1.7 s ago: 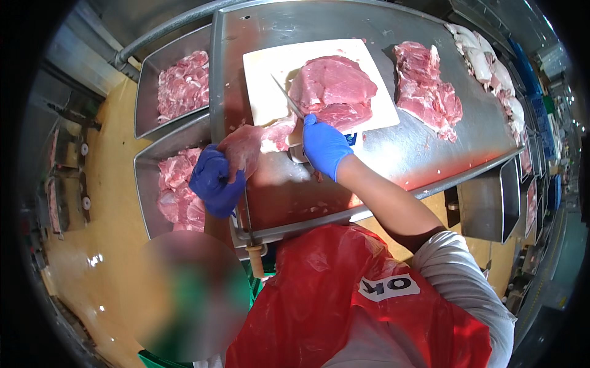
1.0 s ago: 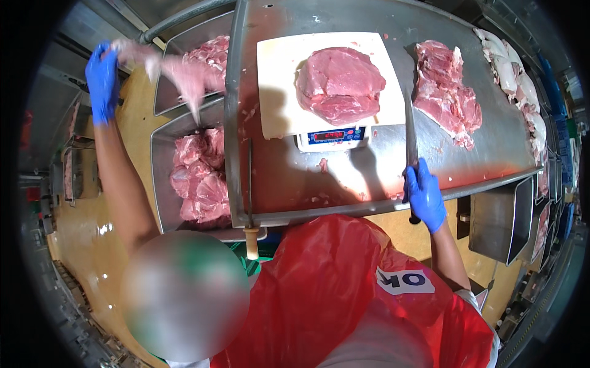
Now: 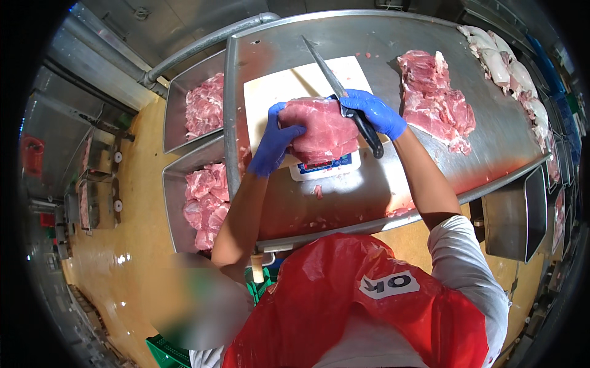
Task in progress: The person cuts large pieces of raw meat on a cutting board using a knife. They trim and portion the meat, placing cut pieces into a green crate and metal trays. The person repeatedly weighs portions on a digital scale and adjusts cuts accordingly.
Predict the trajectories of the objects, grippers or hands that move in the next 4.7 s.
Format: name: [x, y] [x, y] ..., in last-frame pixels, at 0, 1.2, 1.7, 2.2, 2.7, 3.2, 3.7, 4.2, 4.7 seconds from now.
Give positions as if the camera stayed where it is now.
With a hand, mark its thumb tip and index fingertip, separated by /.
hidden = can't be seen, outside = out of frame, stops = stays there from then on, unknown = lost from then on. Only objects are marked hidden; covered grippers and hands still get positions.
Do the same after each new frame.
black-handled butcher knife: [340, 93] [320, 93] [343, 98] [332, 122] [326, 93] [326, 134] [328, 137] [345, 137] [356, 125]
large rounded chunk of raw meat: [320, 128] [299, 109] [303, 118] [291, 109] [294, 106] [299, 112] [304, 112] [312, 114] [299, 106]
left hand: [304, 128]/[291, 105] [287, 85]/[297, 76] [278, 126]/[259, 117] [272, 94]/[282, 77] [276, 93]/[276, 78] [308, 84]/[301, 74] [319, 119]/[316, 78] [319, 122]/[324, 83] [299, 138]/[281, 139]
right hand: [342, 100]/[332, 103] [317, 95]/[313, 84] [340, 103]/[333, 92] [326, 131]/[325, 135] [324, 95]/[319, 100] [342, 141]/[346, 136] [342, 141]/[339, 136] [360, 144]/[351, 136] [369, 139]/[371, 132]

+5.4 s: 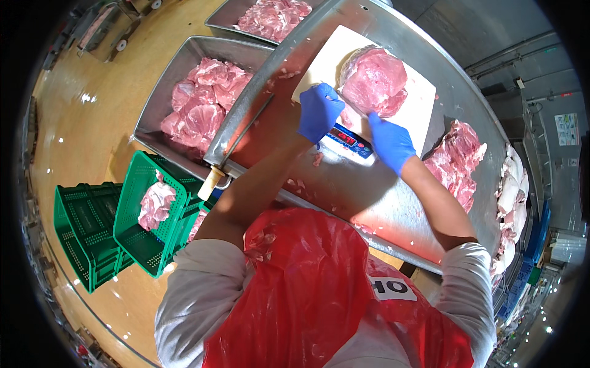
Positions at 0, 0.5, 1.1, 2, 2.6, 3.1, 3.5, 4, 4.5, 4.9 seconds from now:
black-handled butcher knife: [365, 116] [378, 121] [441, 173] [410, 178] [414, 116] [416, 135] [427, 132] [387, 105] [356, 105] [388, 105]
small pale meat slice: [347, 117] [347, 123] [296, 176] [292, 28] hidden hidden hidden hidden hidden hidden
left hand: [338, 103]/[333, 103] [340, 129]/[335, 126] [292, 171]/[293, 166] [290, 5]/[291, 11] [393, 70]/[389, 58] [376, 78]/[395, 65] [375, 45]/[370, 39] [361, 64]/[355, 60] [352, 60]/[350, 61] [357, 71]/[350, 66]
right hand: [377, 129]/[375, 120] [392, 142]/[387, 127] [440, 179]/[442, 176] [403, 188]/[400, 191] [415, 114]/[405, 111] [414, 136]/[405, 127] [423, 133]/[415, 134] [379, 108]/[380, 111] [348, 121]/[354, 124] [377, 120]/[383, 122]

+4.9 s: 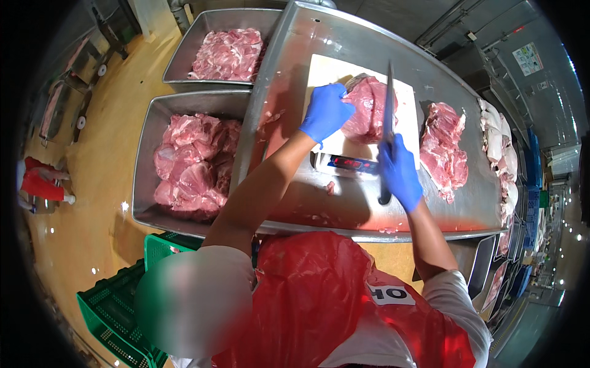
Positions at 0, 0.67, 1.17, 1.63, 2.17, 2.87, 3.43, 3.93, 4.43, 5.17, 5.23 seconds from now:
black-handled butcher knife: [387, 130] [380, 173] [358, 157] [340, 133] [403, 203] [423, 185] [423, 122] [383, 92] [397, 109] [353, 101] [352, 97]
large rounded chunk of raw meat: [368, 109] [368, 109] [368, 109] [368, 109] [368, 109] [369, 111] [363, 107] [357, 112] [348, 101] [356, 103] [356, 101]
small meat scrap: [348, 96] [321, 112] [313, 117] [305, 134] [315, 209] hidden hidden hidden hidden hidden hidden
left hand: [349, 104]/[341, 101] [325, 108]/[321, 114] [309, 116]/[310, 115] [293, 139]/[294, 135] [305, 212]/[310, 202] [364, 80]/[340, 65] [371, 125]/[379, 89] [326, 126]/[359, 113] [342, 98]/[330, 71] [378, 96]/[389, 71] [372, 102]/[385, 80]
right hand: [382, 147]/[387, 146] [385, 188]/[390, 185] [369, 173]/[369, 165] [354, 157]/[355, 150] [405, 216]/[408, 213] [419, 193]/[415, 197] [419, 121]/[412, 125] [385, 98]/[374, 101] [398, 113]/[384, 111] [356, 120]/[360, 118] [354, 115]/[358, 112]

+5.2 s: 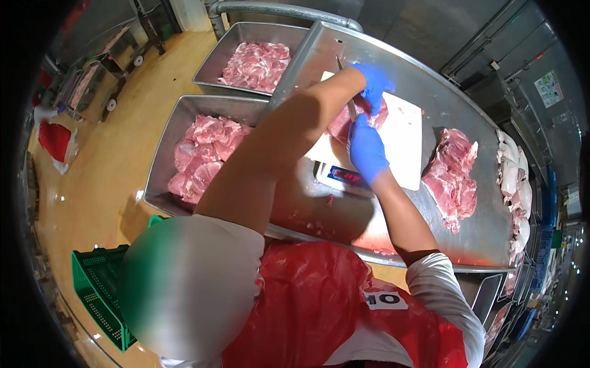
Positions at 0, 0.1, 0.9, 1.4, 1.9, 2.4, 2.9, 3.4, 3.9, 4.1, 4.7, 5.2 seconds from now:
black-handled butcher knife: [353, 112] [352, 108] [371, 142] [339, 120] [366, 149] [361, 163] [410, 164] [417, 196] [401, 175] [389, 136] [420, 142] [374, 179]
large rounded chunk of raw meat: [358, 116] [358, 114] [353, 115] [353, 115] [353, 115] [353, 115] [353, 115] [353, 115] [353, 115] [357, 117] [380, 134] [385, 139]
small lean meat slice: hidden hidden hidden [330, 108] [323, 134] [302, 111] [288, 179] [315, 222] hidden hidden hidden hidden
left hand: [377, 110]/[392, 87] [371, 114]/[388, 96] [339, 123]/[331, 110] [326, 116]/[322, 115] [323, 132]/[314, 123] [302, 107]/[295, 109] [282, 176]/[285, 161] [317, 220]/[319, 214] [323, 86]/[312, 64] [358, 110]/[353, 83] [394, 124]/[396, 113] [392, 130]/[391, 119]
right hand: [354, 131]/[358, 129] [352, 125]/[357, 124] [368, 157]/[375, 157] [343, 140]/[349, 136] [368, 165]/[373, 162] [370, 175]/[371, 167] [400, 175]/[399, 178] [411, 204]/[406, 208] [397, 178]/[391, 180] [385, 142]/[377, 138] [412, 150]/[406, 153] [372, 197]/[379, 190]

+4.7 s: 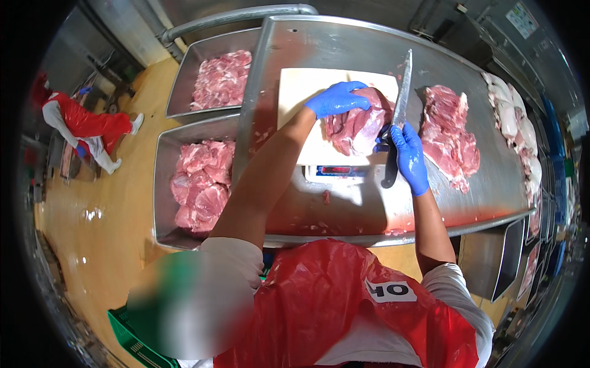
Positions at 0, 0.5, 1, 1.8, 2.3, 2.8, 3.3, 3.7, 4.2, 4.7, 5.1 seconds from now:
black-handled butcher knife: [399, 118] [364, 167] [372, 178] [377, 183] [344, 145] [337, 136] [377, 197] [337, 141] [384, 196] [420, 183] [421, 179]
large rounded chunk of raw meat: [356, 121] [363, 124] [368, 129] [361, 122] stops
ragged strip of meat: hidden hidden hidden [333, 148] [333, 142] [320, 140] [314, 136] [308, 139] [226, 135] [217, 93] [179, 40]
left hand: [367, 106]/[368, 92] [366, 113]/[364, 101] [370, 116]/[366, 104] [339, 121]/[333, 106] [336, 146]/[331, 146] [316, 144]/[317, 140] [304, 133]/[303, 132] [292, 138]/[289, 136] [224, 130]/[233, 121] [225, 56]/[231, 59] [176, 35]/[175, 36]
right hand: [393, 130]/[388, 134] [366, 186]/[372, 178] [376, 194]/[377, 187] [377, 202]/[382, 198] [354, 169]/[356, 162] [345, 163]/[349, 157] [386, 218]/[388, 208] [343, 164]/[346, 156] [387, 216]/[393, 211] [412, 192]/[407, 197] [415, 187]/[410, 191]

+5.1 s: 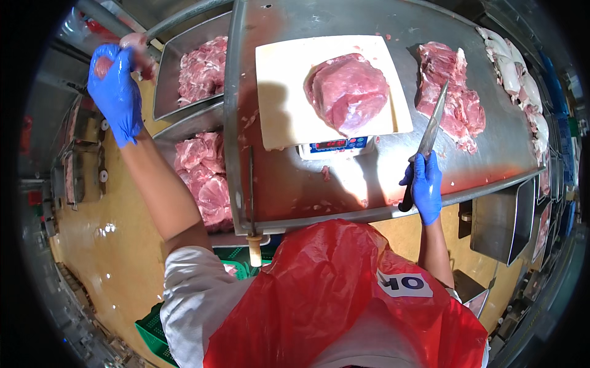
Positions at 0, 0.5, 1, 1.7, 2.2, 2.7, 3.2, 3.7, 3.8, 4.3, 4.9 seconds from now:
black-handled butcher knife: [425, 146] [413, 124] [428, 104] [390, 105] [390, 65] [378, 105] [366, 126] [380, 169] [404, 165] [351, 105] [401, 131]
ragged strip of meat: [127, 55] [264, 188] [234, 289] hidden hidden hidden hidden hidden hidden hidden hidden
thin flat meat slice: hidden hidden hidden hidden hidden hidden hidden hidden hidden [331, 93] [219, 122]
left hand: [124, 51]/[123, 53] [271, 191]/[271, 180] [244, 287]/[241, 279] [330, 86]/[325, 51] [356, 89]/[328, 74] [349, 102]/[344, 88] [345, 100]/[340, 91] [333, 99]/[332, 85] [348, 99]/[352, 80] [325, 92]/[318, 92] [211, 135]/[212, 107]
right hand: [419, 155]/[414, 161] [407, 133]/[404, 138] [420, 99]/[421, 110] [384, 117]/[382, 108] [389, 71]/[382, 70] [375, 110]/[373, 119] [363, 132]/[367, 137] [384, 175]/[389, 175] [400, 176]/[402, 179] [352, 111]/[354, 116] [391, 140]/[389, 147]

